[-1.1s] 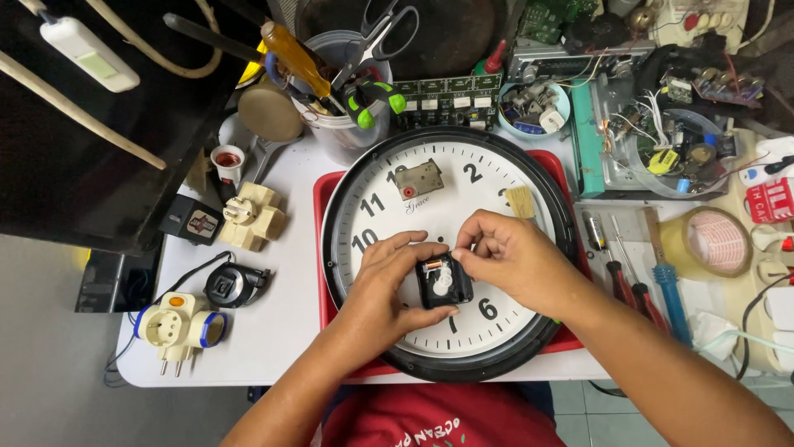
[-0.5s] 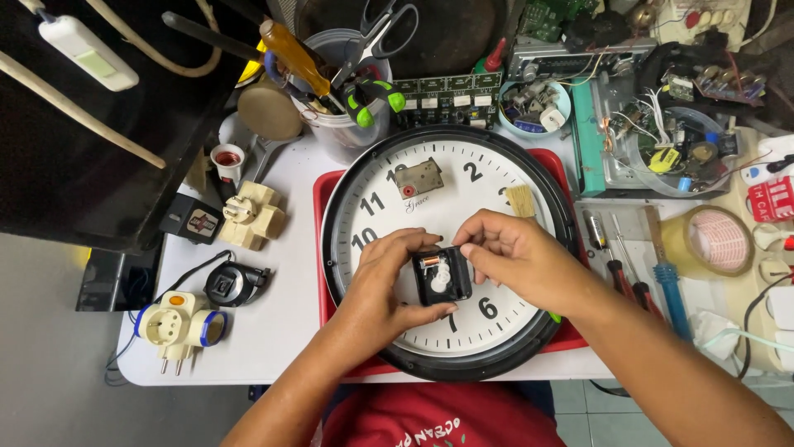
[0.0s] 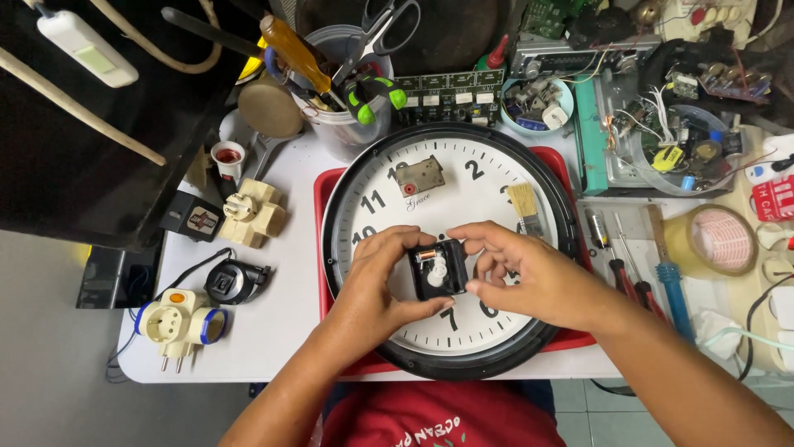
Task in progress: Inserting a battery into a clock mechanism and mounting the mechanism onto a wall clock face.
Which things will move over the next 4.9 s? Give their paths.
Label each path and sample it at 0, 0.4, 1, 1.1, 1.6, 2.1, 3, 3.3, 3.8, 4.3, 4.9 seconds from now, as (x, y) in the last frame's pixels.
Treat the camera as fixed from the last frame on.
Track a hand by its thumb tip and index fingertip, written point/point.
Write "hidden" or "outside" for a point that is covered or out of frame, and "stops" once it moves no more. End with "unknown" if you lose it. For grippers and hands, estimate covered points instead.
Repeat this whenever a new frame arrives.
right hand: (478, 288)/(456, 240) (473, 305)/(459, 237) (465, 312)/(450, 240) (467, 311)/(451, 240) (470, 308)/(454, 239) (473, 308)/(455, 240) (473, 309)/(457, 240) (467, 308)/(452, 238) stops

